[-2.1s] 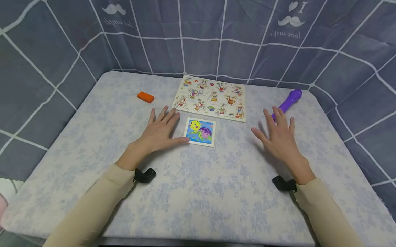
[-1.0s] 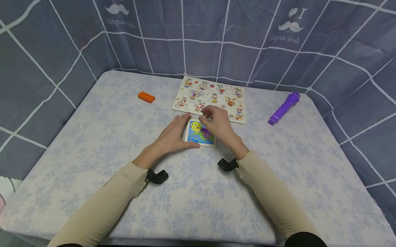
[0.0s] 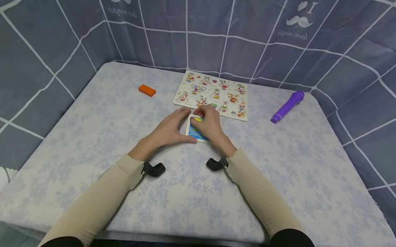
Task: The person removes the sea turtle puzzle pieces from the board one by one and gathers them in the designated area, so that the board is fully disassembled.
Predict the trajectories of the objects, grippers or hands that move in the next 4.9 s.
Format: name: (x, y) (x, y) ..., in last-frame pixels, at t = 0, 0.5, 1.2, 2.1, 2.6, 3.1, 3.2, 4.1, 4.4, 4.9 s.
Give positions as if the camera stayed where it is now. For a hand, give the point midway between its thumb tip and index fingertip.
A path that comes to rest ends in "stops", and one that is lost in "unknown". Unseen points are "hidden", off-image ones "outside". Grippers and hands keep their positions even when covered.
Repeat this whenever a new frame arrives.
puzzle piece with yellow turtle face: (196, 119) (195, 119) (195, 119) (195, 120) (194, 120) (195, 119) (196, 119) (208, 120) (224, 124) (226, 123)
right hand: (191, 117) (190, 117) (190, 117) (190, 117) (189, 117) (189, 117) (190, 117) (207, 115) (224, 119) (221, 123)

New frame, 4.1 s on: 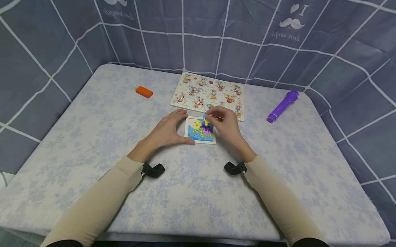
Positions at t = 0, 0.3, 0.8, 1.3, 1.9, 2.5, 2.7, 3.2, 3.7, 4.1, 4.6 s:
puzzle piece with yellow turtle face: (205, 121) (222, 124) stops
blue puzzle piece with yellow patch: (200, 123) (200, 123) (200, 123) (200, 123) (200, 125) (201, 125) (202, 125) (202, 124) (204, 122) (222, 121) (233, 126)
right hand: (204, 115) (221, 119) (219, 123) (207, 124) (193, 126) (194, 125) (196, 124) (197, 124) (199, 120) (220, 119) (234, 121)

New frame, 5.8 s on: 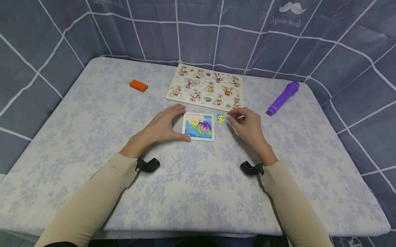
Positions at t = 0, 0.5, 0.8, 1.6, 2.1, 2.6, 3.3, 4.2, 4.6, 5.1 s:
blue sky corner puzzle piece: (208, 119) (208, 119) (208, 119) (207, 121) (208, 119) (226, 113) (247, 121) stops
right hand: (227, 116) (213, 116) (204, 119) (201, 123) (203, 119) (225, 110) (247, 117) (243, 119) (232, 120) (227, 117)

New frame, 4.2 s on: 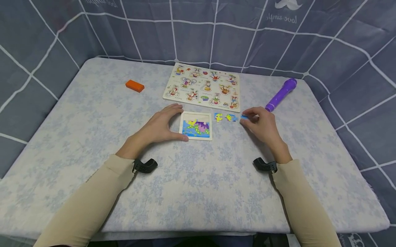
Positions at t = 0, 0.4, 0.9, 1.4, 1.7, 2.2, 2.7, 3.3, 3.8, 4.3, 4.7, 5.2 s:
right hand: (241, 118) (230, 118) (224, 116) (224, 117) (216, 116) (217, 117) (240, 114) (244, 120) (242, 120) (232, 116) (188, 120) (183, 123)

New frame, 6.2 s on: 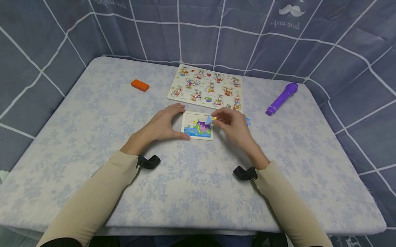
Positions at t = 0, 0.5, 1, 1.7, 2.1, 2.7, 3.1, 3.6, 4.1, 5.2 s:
blue and yellow edge puzzle piece: (210, 120) (221, 128) (221, 128) (220, 128) (220, 128) (220, 128) hidden hidden hidden (221, 129)
purple and green center puzzle piece: (198, 126) (198, 126) (198, 126) (198, 126) (198, 126) (198, 126) (198, 126) (198, 126) (198, 124) (233, 129)
right hand: (210, 119) (222, 127) (220, 130) (226, 122) (221, 129) (221, 129) (209, 123) (193, 123) (193, 125) (232, 127)

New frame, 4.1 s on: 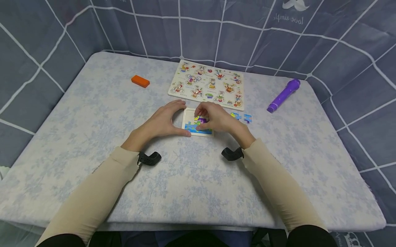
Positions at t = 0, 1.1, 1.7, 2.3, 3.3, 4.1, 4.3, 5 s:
purple and green center puzzle piece: (199, 121) (234, 125) (235, 128) stops
right hand: (194, 122) (233, 124) (233, 129) (233, 131) (237, 127) (236, 129) stops

